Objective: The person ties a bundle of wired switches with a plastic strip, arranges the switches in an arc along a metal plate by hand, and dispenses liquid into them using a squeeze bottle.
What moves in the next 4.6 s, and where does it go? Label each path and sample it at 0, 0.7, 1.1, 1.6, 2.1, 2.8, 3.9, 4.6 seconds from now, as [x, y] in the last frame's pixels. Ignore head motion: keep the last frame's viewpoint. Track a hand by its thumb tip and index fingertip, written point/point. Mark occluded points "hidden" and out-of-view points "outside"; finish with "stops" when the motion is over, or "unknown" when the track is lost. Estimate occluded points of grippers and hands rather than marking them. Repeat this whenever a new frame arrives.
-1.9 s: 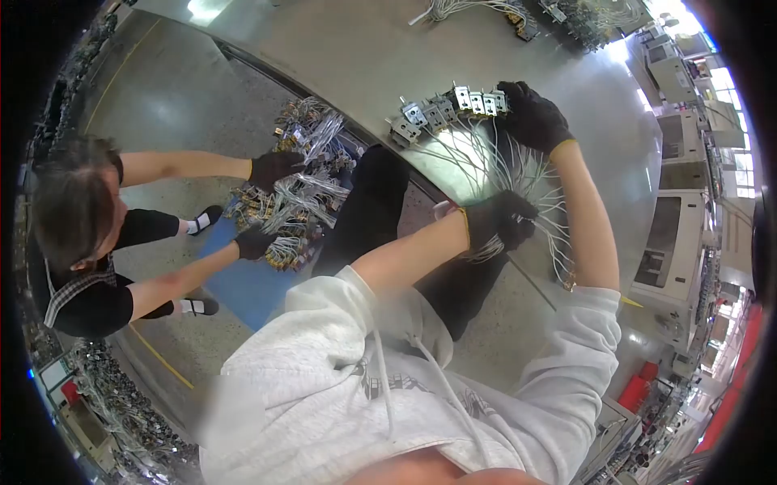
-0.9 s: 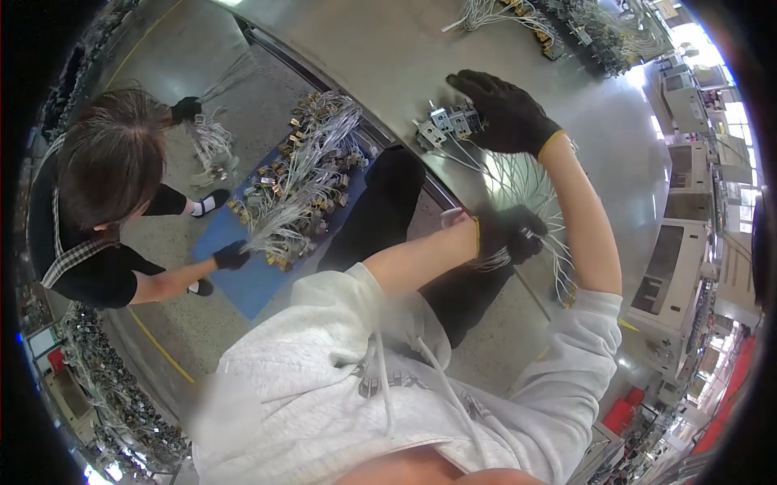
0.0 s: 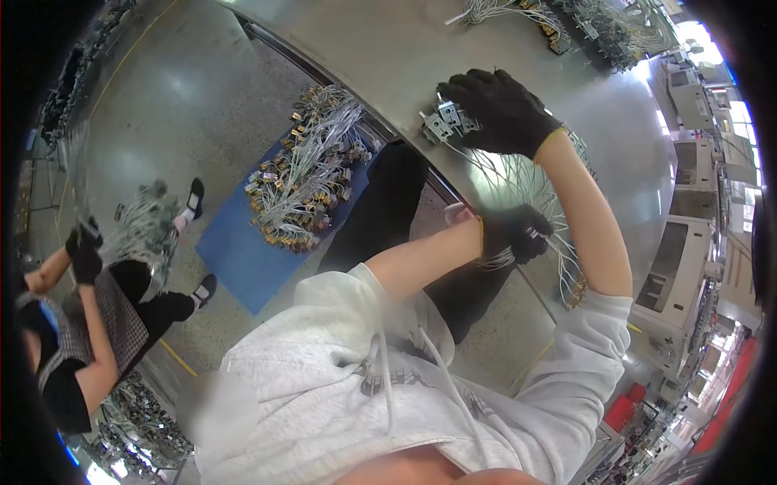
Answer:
bundle of wired metal switches: [516, 179] [516, 179] [520, 174] [517, 168] [513, 177] [561, 201] [587, 205] [523, 170]
right hand: [466, 125]/[447, 88] [462, 115]/[452, 82] [468, 122]/[451, 85] [464, 130]/[434, 92] [437, 124]/[429, 89] [478, 288]/[509, 276] [593, 248]/[631, 244] [579, 196]/[590, 166]

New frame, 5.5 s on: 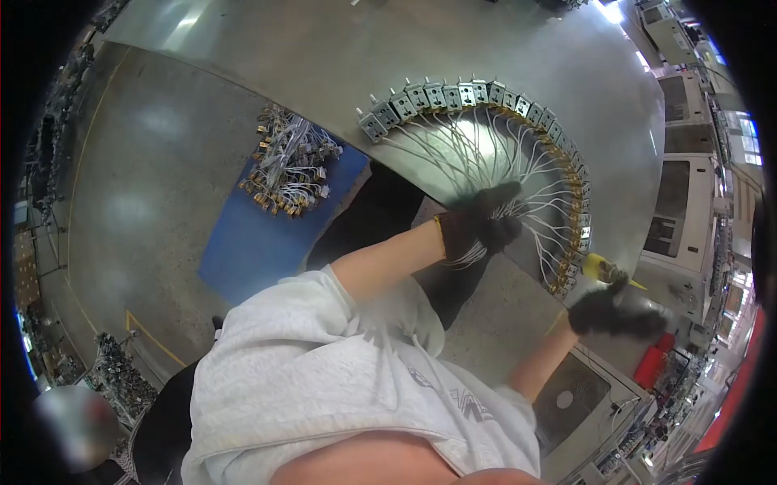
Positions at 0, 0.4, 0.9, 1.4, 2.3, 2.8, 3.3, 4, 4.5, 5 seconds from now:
bundle of wired metal switches: [498, 155] [506, 152] [521, 155] [524, 157] [539, 168] [535, 167] [539, 169] [541, 170] [543, 173] [529, 165]
yellow squeeze bottle: [603, 270] [611, 264] [611, 262] [610, 262] [613, 263] [612, 262] [612, 263] [613, 263] [613, 264] [620, 290]
left hand: [514, 184]/[518, 209] [506, 173]/[530, 206] [507, 177]/[526, 209] [511, 180]/[535, 210] stops
right hand: [611, 258]/[652, 282] [597, 253]/[614, 249] [601, 251]/[615, 250] [599, 253]/[611, 252] [598, 251]/[612, 252] [602, 252]/[614, 252] [600, 251]/[615, 251] [599, 252]/[613, 252] [598, 253]/[614, 253] [617, 281]/[618, 276]

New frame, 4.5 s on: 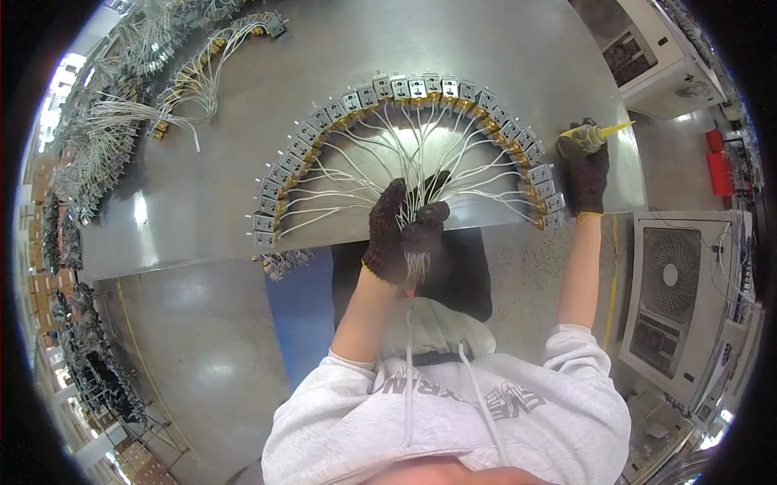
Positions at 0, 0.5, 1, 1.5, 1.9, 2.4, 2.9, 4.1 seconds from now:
bundle of wired metal switches: [413, 138] [394, 146] [357, 162] [340, 171] [349, 158] [370, 151] [338, 169] [351, 165]
yellow squeeze bottle: [585, 139] [619, 157] [606, 209] [302, 177] [263, 165] [291, 156] [289, 136] [296, 151]
left hand: [398, 180]/[450, 175] [394, 179]/[438, 178] [365, 184]/[423, 190] [369, 198]/[424, 187] [383, 178]/[430, 181] [427, 191]/[454, 191] [371, 184]/[401, 195] [396, 189]/[426, 179]
right hand: [564, 141]/[583, 124] [609, 149]/[609, 142] [610, 238]/[615, 186] [283, 133]/[248, 117] [230, 179]/[242, 126] [257, 137]/[265, 120] [256, 118]/[272, 110] [275, 120]/[266, 122]

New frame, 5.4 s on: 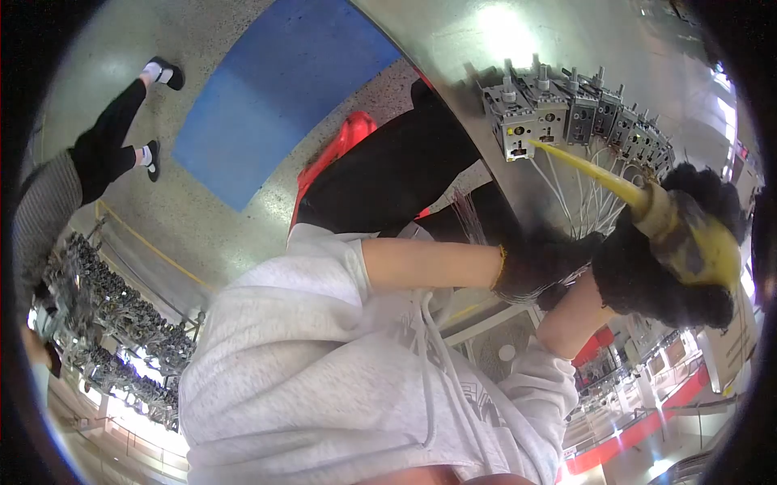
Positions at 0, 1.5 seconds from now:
yellow squeeze bottle: [677, 232] [695, 226]
left hand: [591, 258]/[593, 273] [590, 240]/[576, 284]
right hand: [721, 319]/[717, 193] [731, 299]/[726, 205]

